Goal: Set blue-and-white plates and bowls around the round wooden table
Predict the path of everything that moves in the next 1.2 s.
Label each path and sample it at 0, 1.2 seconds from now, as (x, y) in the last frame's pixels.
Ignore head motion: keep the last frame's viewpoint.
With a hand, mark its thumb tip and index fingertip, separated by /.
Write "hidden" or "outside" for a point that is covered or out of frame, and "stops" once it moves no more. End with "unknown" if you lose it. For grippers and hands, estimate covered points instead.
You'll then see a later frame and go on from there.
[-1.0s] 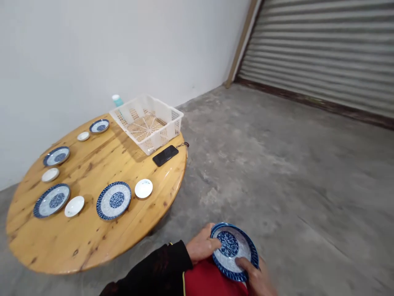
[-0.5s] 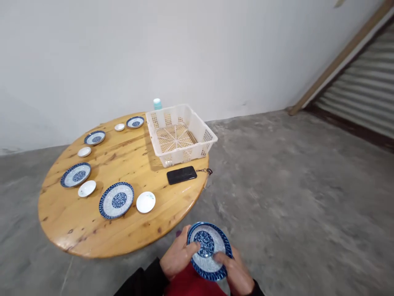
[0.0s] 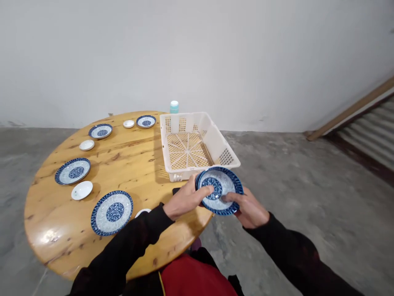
stack of blue-and-white bowls: (219, 190) (178, 130)
left hand: (214, 187)/(212, 180) (177, 131)/(175, 131)
right hand: (222, 199)/(220, 192) (181, 133)/(182, 129)

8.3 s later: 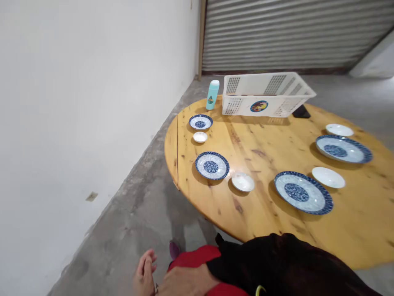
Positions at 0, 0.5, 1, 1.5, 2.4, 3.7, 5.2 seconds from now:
blue-and-white plate: (201, 123) (201, 123) (201, 123) (201, 123) (203, 116) (214, 165) (203, 162)
left hand: (150, 254)/(152, 253) (147, 199)/(150, 202) (148, 168)/(150, 173) (173, 130)/(174, 133) (193, 116)/(193, 117) (204, 149)/(198, 150) (201, 147)/(200, 151)
right hand: outside (156, 232)/(151, 231) (129, 192)/(126, 191) (166, 156)/(164, 151) (193, 164)/(195, 164) (219, 170)/(224, 174) (212, 171)/(213, 170)

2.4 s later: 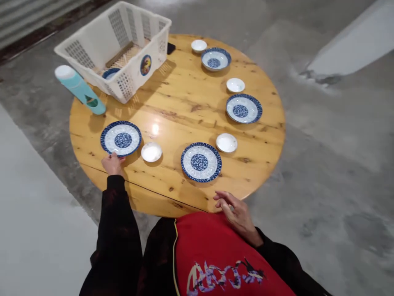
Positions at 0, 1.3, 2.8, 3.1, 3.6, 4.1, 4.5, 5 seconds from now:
blue-and-white plate: (121, 139) (202, 163) (196, 173) (200, 179) (220, 196) (241, 189) (314, 165) (314, 139)
left hand: (115, 153)/(118, 154) (187, 168)/(186, 177) (187, 171)/(185, 172) (195, 181)/(189, 182) (212, 198)/(207, 193) (239, 186)/(231, 183) (316, 157)/(304, 156) (322, 130)/(311, 133)
right hand: (221, 200)/(215, 193) (224, 165)/(222, 161) (217, 172)/(214, 170) (222, 174)/(220, 173) (248, 198)/(241, 195) (275, 190)/(268, 190) (359, 165)/(346, 169) (351, 129)/(342, 135)

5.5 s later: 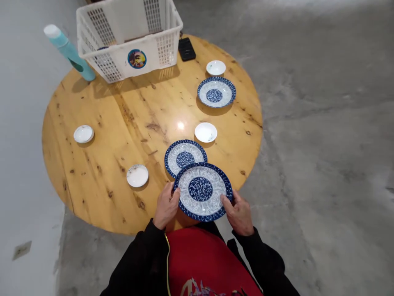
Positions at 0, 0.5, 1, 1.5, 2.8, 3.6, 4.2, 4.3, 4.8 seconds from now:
blue-and-white plate: (202, 191) (190, 161) (188, 162) (187, 162) (201, 179) (344, 149) (283, 102) (269, 96) (227, 87)
left hand: (178, 189)/(180, 191) (171, 167)/(172, 168) (170, 170)/(172, 171) (169, 169)/(165, 165) (186, 176)/(183, 174) (319, 145)/(308, 148) (264, 108)/(262, 112) (252, 103)/(251, 106) (216, 97)/(217, 100)
right hand: (222, 195)/(224, 201) (208, 160)/(211, 165) (204, 159)/(204, 149) (202, 160)/(203, 149) (218, 174)/(215, 172) (372, 144)/(350, 145) (299, 90)/(287, 96) (281, 83)/(271, 90) (234, 74)/(232, 79)

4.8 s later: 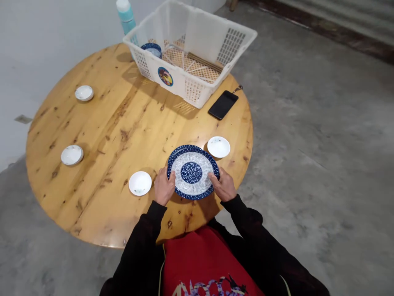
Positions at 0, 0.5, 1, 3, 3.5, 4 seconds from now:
blue-and-white plate: (193, 173) (189, 169) (191, 167) (228, 183) (243, 193) (324, 130)
left hand: (172, 171)/(173, 173) (170, 170)/(167, 168) (172, 170)/(167, 164) unknown
right hand: (209, 172)/(209, 173) (206, 164)/(204, 158) (206, 164)/(205, 155) (247, 188)/(228, 172) (269, 187)/(242, 174) (346, 114)/(308, 123)

